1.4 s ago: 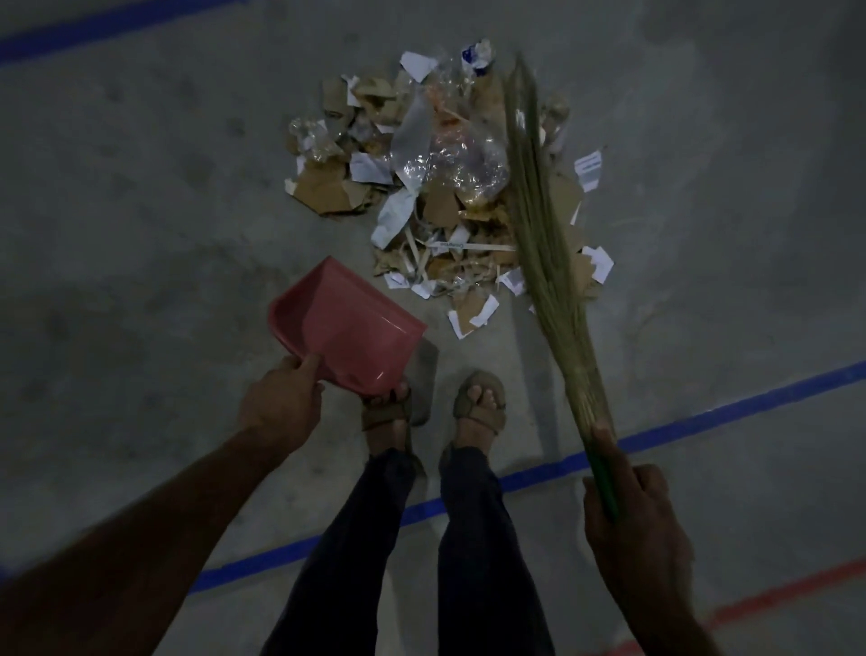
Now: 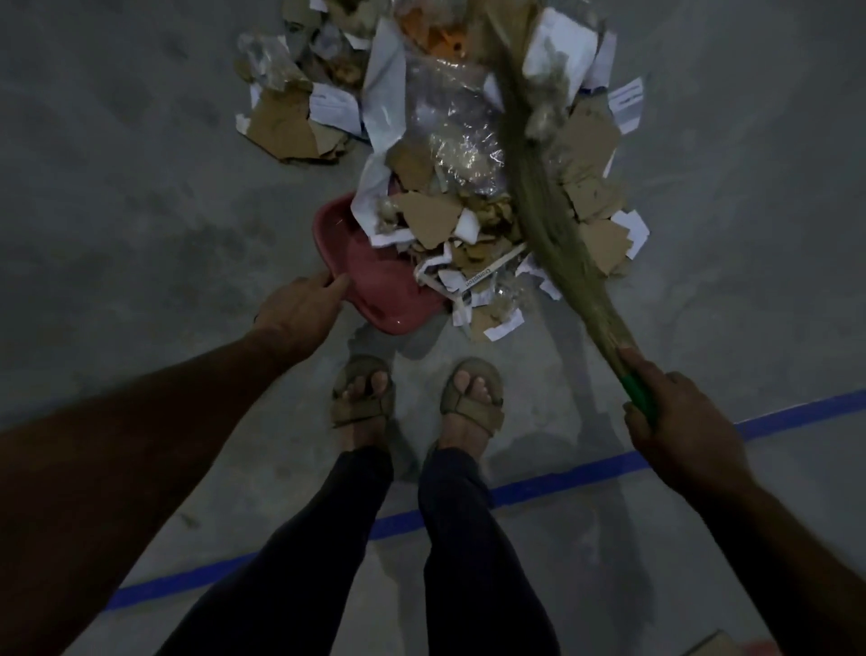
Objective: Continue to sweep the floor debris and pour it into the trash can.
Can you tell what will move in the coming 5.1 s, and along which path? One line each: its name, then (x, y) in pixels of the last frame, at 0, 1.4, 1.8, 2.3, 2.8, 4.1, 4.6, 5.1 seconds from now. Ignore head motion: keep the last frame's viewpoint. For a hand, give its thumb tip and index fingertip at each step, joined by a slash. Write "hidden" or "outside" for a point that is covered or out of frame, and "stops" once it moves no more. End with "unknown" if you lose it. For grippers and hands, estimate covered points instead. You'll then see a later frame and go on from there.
red plastic dustpan: (379, 271) hidden hidden hidden hidden outside outside outside
grass broom with green handle: (566, 243) hidden hidden hidden hidden outside outside outside
pile of cardboard, paper and plastic scraps: (447, 149) (455, 94) stops

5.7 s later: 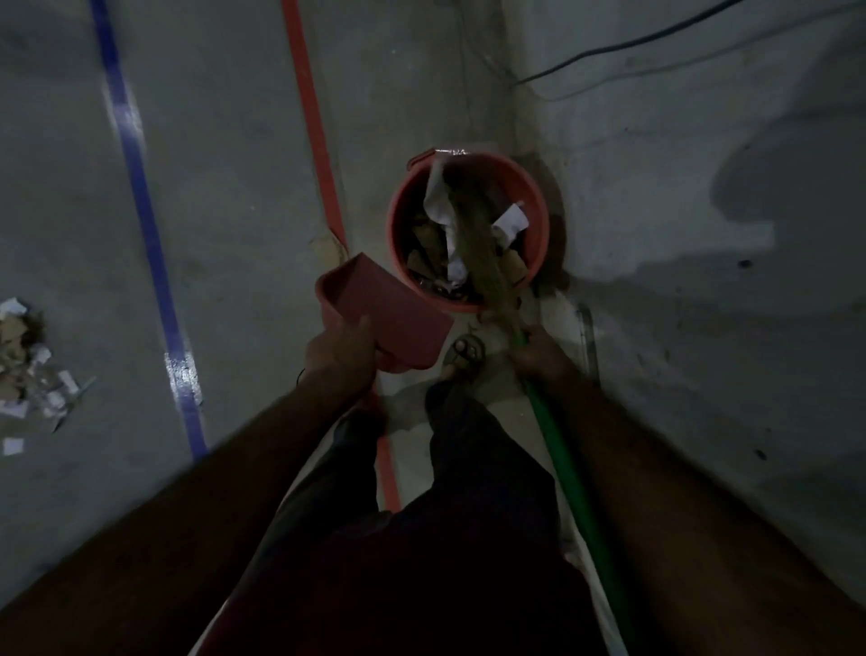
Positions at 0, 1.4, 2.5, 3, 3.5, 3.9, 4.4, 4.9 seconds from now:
red plastic dustpan: (384, 314) (23, 459) outside outside outside outside outside outside
grass broom with green handle: (503, 311) (24, 394) outside outside outside outside outside outside
pile of cardboard, paper and plastic scraps: (24, 365) (24, 365) (24, 365) (24, 365) (24, 365) outside outside outside
left hand: (370, 373)/(364, 361) (91, 544)/(69, 530) outside outside outside outside outside outside
right hand: (496, 348)/(513, 337) (281, 475)/(239, 417) outside outside outside outside outside outside

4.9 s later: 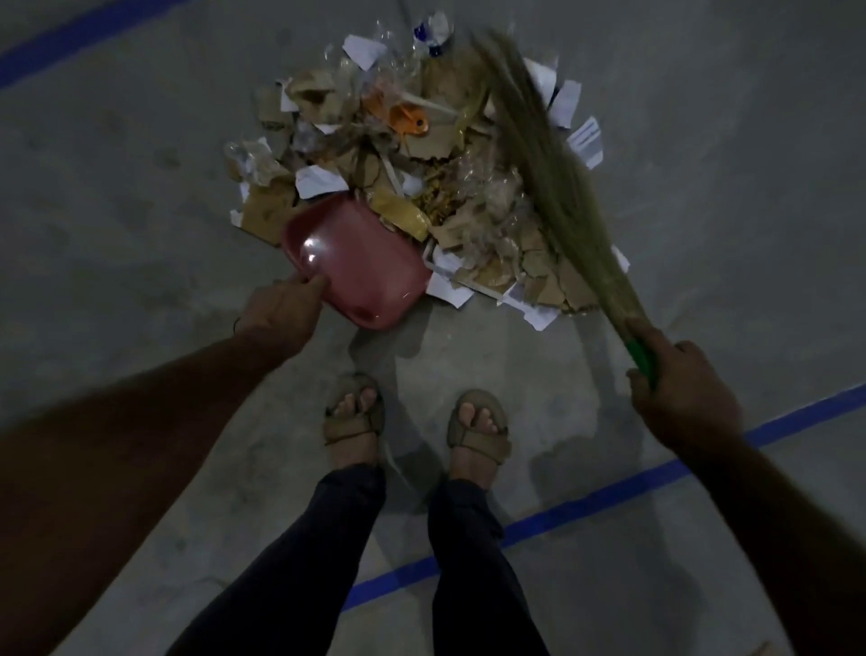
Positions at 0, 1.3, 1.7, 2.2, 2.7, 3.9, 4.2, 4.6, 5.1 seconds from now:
red plastic dustpan: (356, 262) (409, 366) hidden hidden hidden hidden outside outside outside
grass broom with green handle: (571, 216) (645, 416) hidden hidden hidden hidden hidden outside outside
pile of cardboard, paper and plastic scraps: (426, 176) (436, 141) stops
left hand: (317, 306)/(322, 288) (387, 516)/(392, 433) unknown
right hand: (631, 367)/(635, 315) outside unknown

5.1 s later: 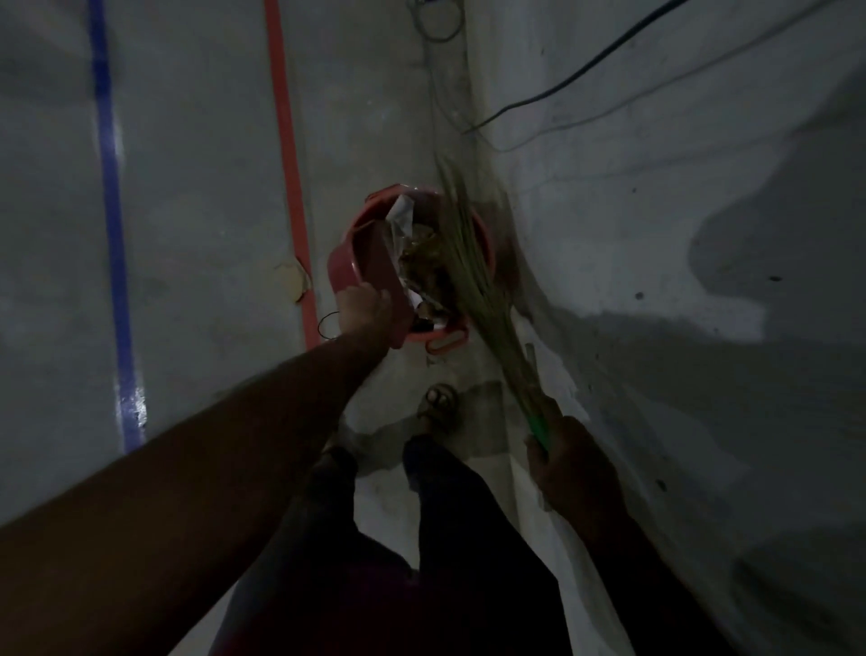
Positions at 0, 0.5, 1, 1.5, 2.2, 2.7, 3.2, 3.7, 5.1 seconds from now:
red plastic dustpan: (372, 281) (313, 326) (199, 356) outside outside outside outside outside outside
grass broom with green handle: (492, 318) (431, 317) (368, 351) outside outside outside outside outside outside
left hand: (380, 326)/(372, 306) (291, 382)/(292, 358) (184, 445)/(178, 423) outside outside outside outside outside outside
right hand: (528, 442)/(540, 412) (465, 400)/(472, 364) (429, 536)/(434, 473) (238, 481)/(191, 417) outside outside outside outside outside

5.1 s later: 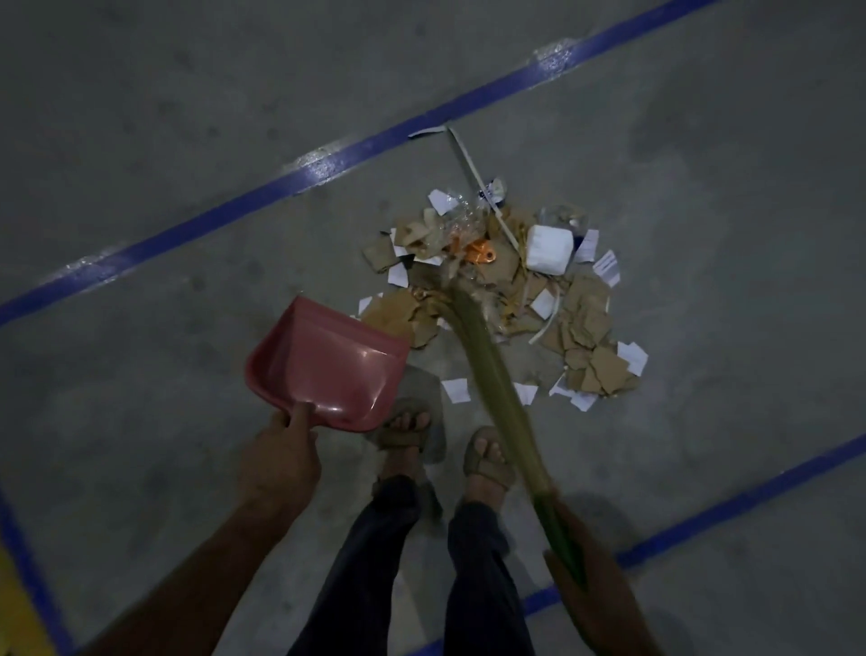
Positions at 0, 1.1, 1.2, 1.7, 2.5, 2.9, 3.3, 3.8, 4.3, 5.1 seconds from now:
red plastic dustpan: (329, 365) (343, 355) (353, 346) (420, 320) (497, 429) outside hidden hidden hidden outside
grass broom with green handle: (506, 413) (520, 280) (516, 284) (483, 344) (665, 523) outside hidden hidden hidden hidden
pile of cardboard, paper and plastic scraps: (507, 284) (507, 284) (486, 283) (507, 281) (503, 241) stops
left hand: (308, 436)/(305, 413) (314, 401)/(316, 385) (323, 390)/(324, 375) (414, 355)/(416, 337) (467, 546)/(473, 490) outside outside unknown
right hand: (548, 557)/(537, 508) (561, 391)/(565, 351) (563, 385)/(563, 348) (532, 435)/(530, 402) outside outside unknown

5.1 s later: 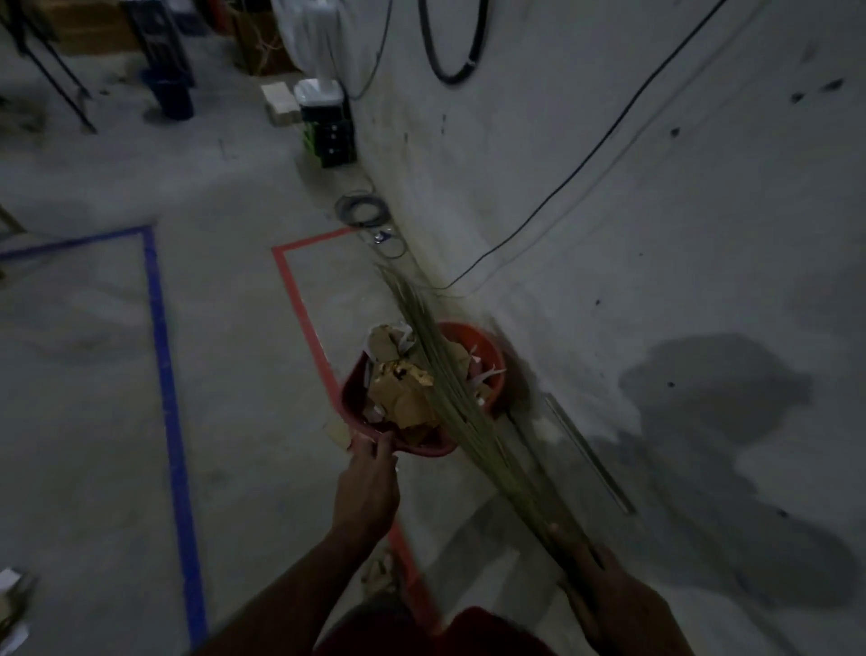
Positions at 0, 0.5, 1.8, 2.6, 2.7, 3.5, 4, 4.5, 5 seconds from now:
red plastic dustpan: (399, 406) (430, 358) (432, 365) (220, 574) outside outside outside outside outside
grass broom with green handle: (468, 422) (489, 362) (510, 347) (255, 472) (188, 534) outside outside outside outside
left hand: (395, 465)/(392, 442) (428, 397)/(428, 381) (445, 404)/(431, 388) (286, 652)/(264, 645) outside outside outside outside outside
right hand: (559, 611)/(547, 519) (561, 454)/(547, 407) (569, 386)/(557, 371) (415, 503)/(383, 465) (378, 541)/(338, 506) outside outside outside outside

